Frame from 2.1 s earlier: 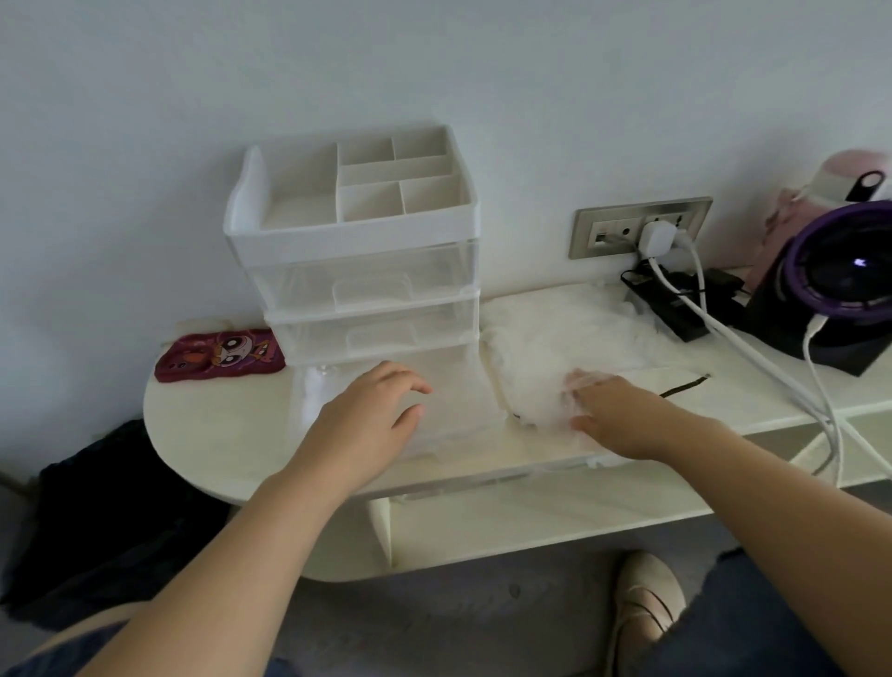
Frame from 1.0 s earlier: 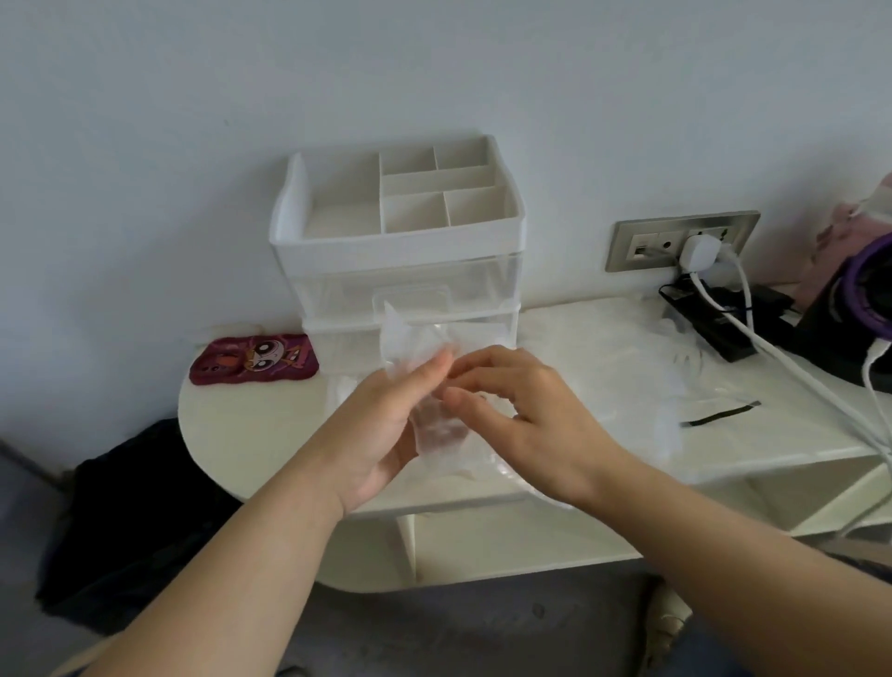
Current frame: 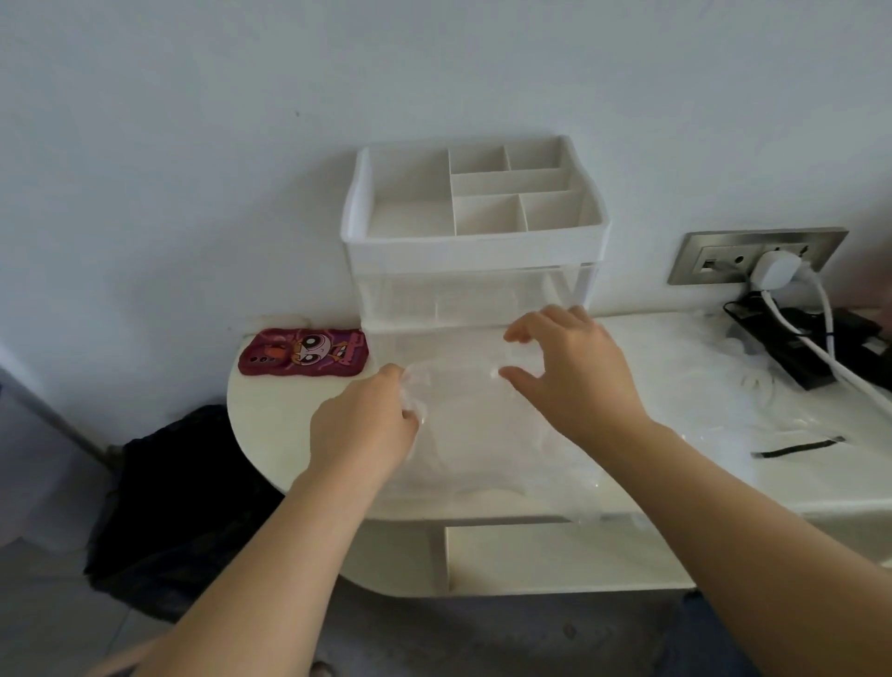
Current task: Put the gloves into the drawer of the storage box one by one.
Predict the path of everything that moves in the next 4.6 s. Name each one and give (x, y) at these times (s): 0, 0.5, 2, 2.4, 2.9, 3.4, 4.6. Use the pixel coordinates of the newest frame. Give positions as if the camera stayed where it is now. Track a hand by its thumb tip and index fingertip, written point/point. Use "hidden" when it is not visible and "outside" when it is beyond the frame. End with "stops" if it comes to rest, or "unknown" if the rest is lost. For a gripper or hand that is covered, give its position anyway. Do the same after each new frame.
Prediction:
clear plastic glove: (471, 419) (461, 425) (478, 432) (503, 431) (503, 431) (503, 431) hidden
clear plastic glove: hidden hidden hidden hidden (660, 397) (668, 425) (456, 425)
left hand: (402, 395)/(400, 360) (397, 405)/(400, 376) (464, 470)/(459, 409) (465, 426)/(468, 399) (488, 459)/(512, 451) (499, 458)/(516, 435) (418, 377)/(444, 381)
right hand: (504, 361)/(508, 332) (481, 461)/(468, 400) (500, 456)/(497, 416) (551, 391)/(555, 397) (668, 446)/(656, 398) (673, 445)/(660, 459) (462, 390)/(454, 377)

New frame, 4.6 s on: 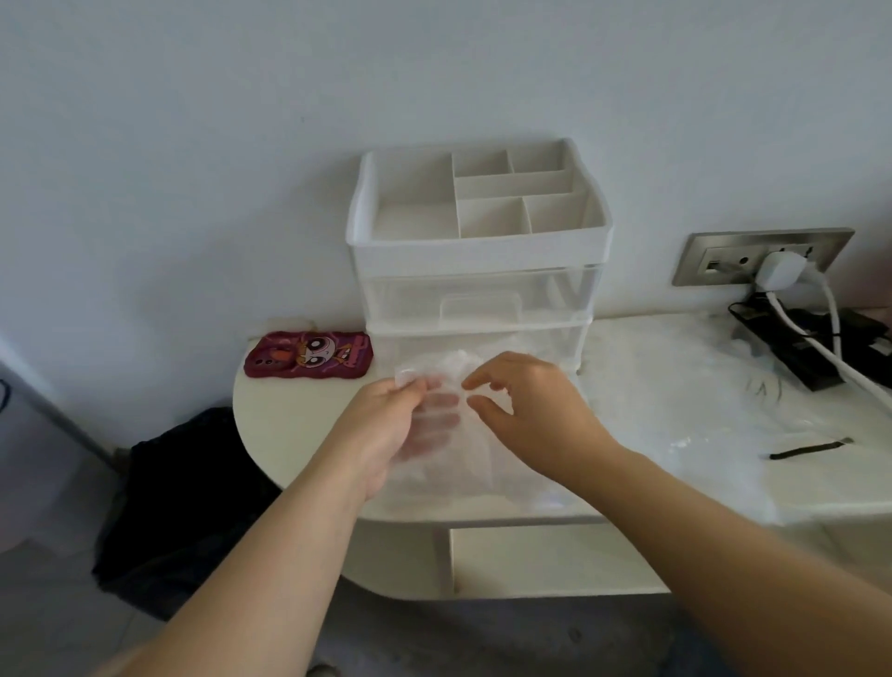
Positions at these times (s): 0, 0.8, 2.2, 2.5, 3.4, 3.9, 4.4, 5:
clear plastic glove: (460, 426) (480, 443) (573, 461) (573, 461) (573, 461) hidden hidden hidden
clear plastic glove: hidden hidden hidden (661, 410) (700, 473) (526, 430) (462, 411) (453, 421)
left hand: (422, 378)/(448, 383) (464, 452)/(475, 410) (487, 437)/(499, 404) (532, 460)/(530, 430) (580, 419)/(581, 410) (498, 361)/(531, 363) (459, 368)/(482, 368) (418, 394)/(407, 358)
right hand: (466, 391)/(458, 378) (484, 408)/(462, 396) (684, 468)/(693, 480) (662, 459)/(660, 417) (656, 376)/(661, 411) (521, 359)/(483, 378) (471, 424)/(444, 403) (462, 436)/(455, 418)

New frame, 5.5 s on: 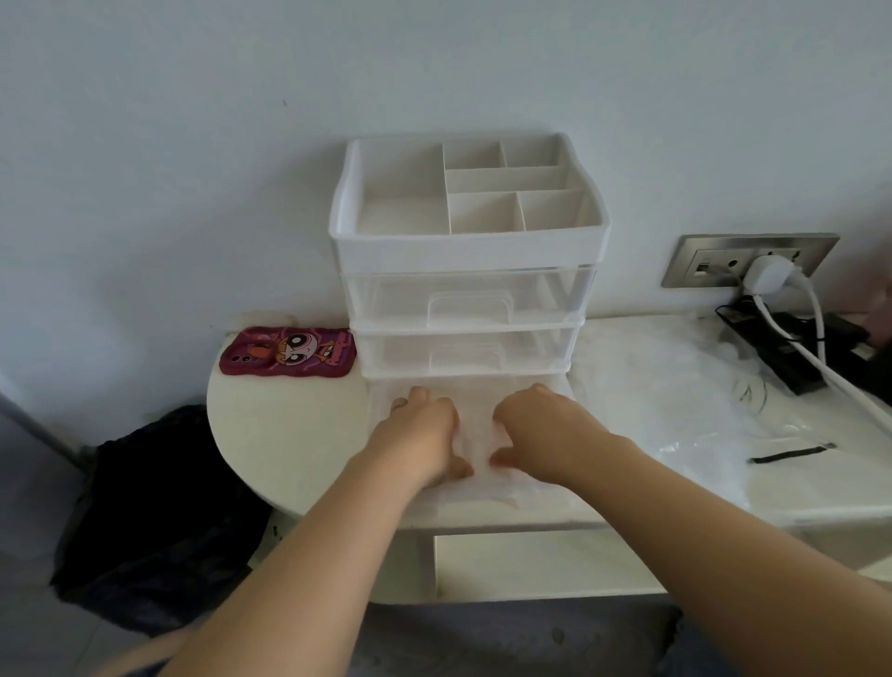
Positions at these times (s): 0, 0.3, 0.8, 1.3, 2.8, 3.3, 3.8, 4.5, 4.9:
clear plastic glove: (474, 440) (479, 436) (509, 431) (509, 431) hidden hidden hidden hidden hidden
clear plastic glove: hidden hidden hidden (628, 416) (469, 445) (472, 449) (508, 440) (496, 430) (465, 426)
left hand: (467, 463)/(451, 424) (461, 470)/(444, 415) (486, 432)/(502, 422) (496, 436)/(508, 424) (487, 397)/(480, 370) (431, 412)/(458, 383) (497, 394)/(493, 355) (437, 387)/(437, 368) (396, 383)/(415, 393)
right hand: (487, 448)/(504, 430) (498, 445)/(503, 412) (650, 442)/(665, 462) (664, 454)/(650, 444) (477, 407)/(504, 428) (509, 439)/(525, 438) (524, 421)/(588, 400) (551, 389)/(613, 369) (496, 389)/(491, 370)

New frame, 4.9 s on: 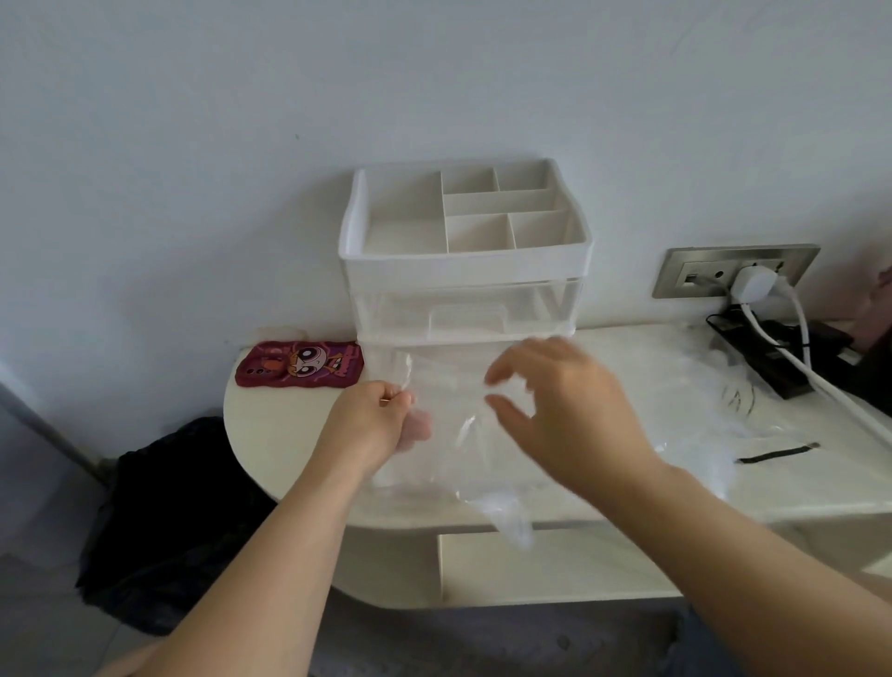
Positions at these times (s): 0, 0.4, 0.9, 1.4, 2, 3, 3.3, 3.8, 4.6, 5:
clear plastic glove: (467, 433) (452, 437) (479, 461) (478, 449) (499, 438) (499, 438) (499, 438) hidden hidden hidden
clear plastic glove: hidden hidden hidden hidden hidden (669, 436) (700, 458) (629, 463) (455, 394) (461, 425)
left hand: (400, 390)/(418, 399) (402, 394)/(401, 381) (462, 457)/(463, 427) (468, 479)/(452, 411) (475, 446)/(490, 416) (513, 454)/(506, 406) (515, 430)/(518, 397) (550, 360)/(569, 390) (427, 365)/(463, 360) (429, 385)/(452, 389)
right hand: (492, 393)/(486, 375) (464, 449)/(466, 415) (456, 424)/(451, 395) (485, 473)/(470, 415) (600, 410)/(583, 426) (667, 438)/(648, 441) (665, 436)/(675, 455) (530, 379)/(526, 407) (542, 335)/(528, 336) (480, 403)/(466, 396)

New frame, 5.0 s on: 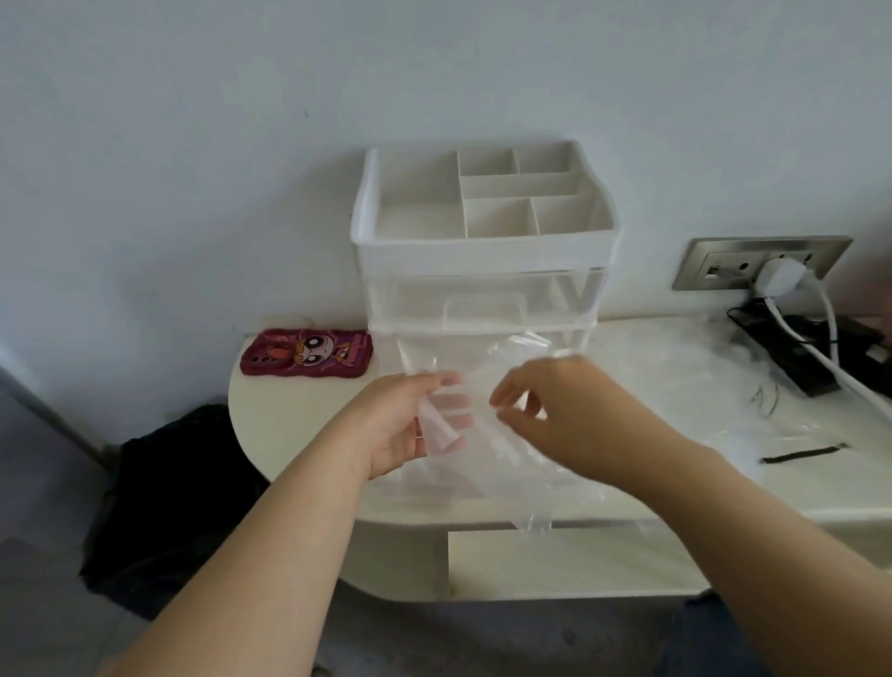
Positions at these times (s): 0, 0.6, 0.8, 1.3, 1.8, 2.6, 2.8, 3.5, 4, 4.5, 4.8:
clear plastic glove: (488, 426) (457, 434) (478, 443) (486, 433) (554, 441) (554, 441) (554, 441) (554, 441) hidden hidden hidden
clear plastic glove: hidden hidden hidden hidden hidden (652, 425) (653, 435) (641, 459) (511, 408) (500, 422) (485, 423)
left hand: (442, 378)/(466, 382) (416, 373)/(421, 346) (459, 431)/(465, 421) (480, 472)/(450, 416) (453, 421)/(471, 407) (510, 425)/(522, 416) (511, 423)/(523, 414) (634, 412)/(641, 444) (484, 361)/(530, 351) (441, 366)/(472, 360) (422, 389)/(432, 410)
right hand: (497, 398)/(482, 390) (467, 450)/(463, 421) (466, 453)/(458, 416) (492, 474)/(497, 402) (574, 398)/(577, 412) (667, 433)/(649, 417) (671, 426)/(658, 429) (643, 404)/(654, 428) (548, 369)/(549, 290) (539, 363)/(546, 372) (510, 357)/(499, 352)

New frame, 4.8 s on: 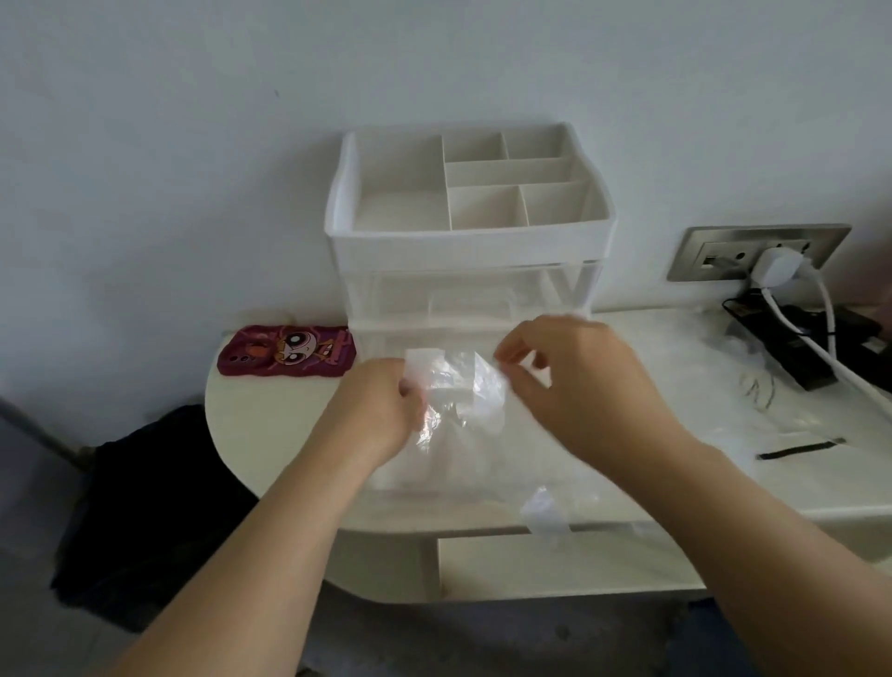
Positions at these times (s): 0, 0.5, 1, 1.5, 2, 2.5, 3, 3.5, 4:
clear plastic glove: (474, 426) (449, 438) (478, 450) (486, 441) (484, 441) (528, 445) stops
clear plastic glove: hidden hidden hidden hidden hidden hidden (654, 403) (657, 431) (717, 466)
left hand: (406, 391)/(418, 413) (406, 395)/(405, 394) (466, 448)/(467, 411) (485, 472)/(458, 404) (474, 482)/(471, 384) (450, 450)/(444, 426) (477, 429)/(496, 408) (484, 427)/(502, 407) (547, 423)/(554, 419)
right hand: (499, 358)/(487, 352) (464, 435)/(467, 392) (470, 448)/(454, 402) (508, 457)/(482, 406) (507, 475)/(486, 404) (558, 406)/(544, 396) (685, 450)/(671, 396) (668, 430)/(654, 435) (694, 412)/(694, 434)

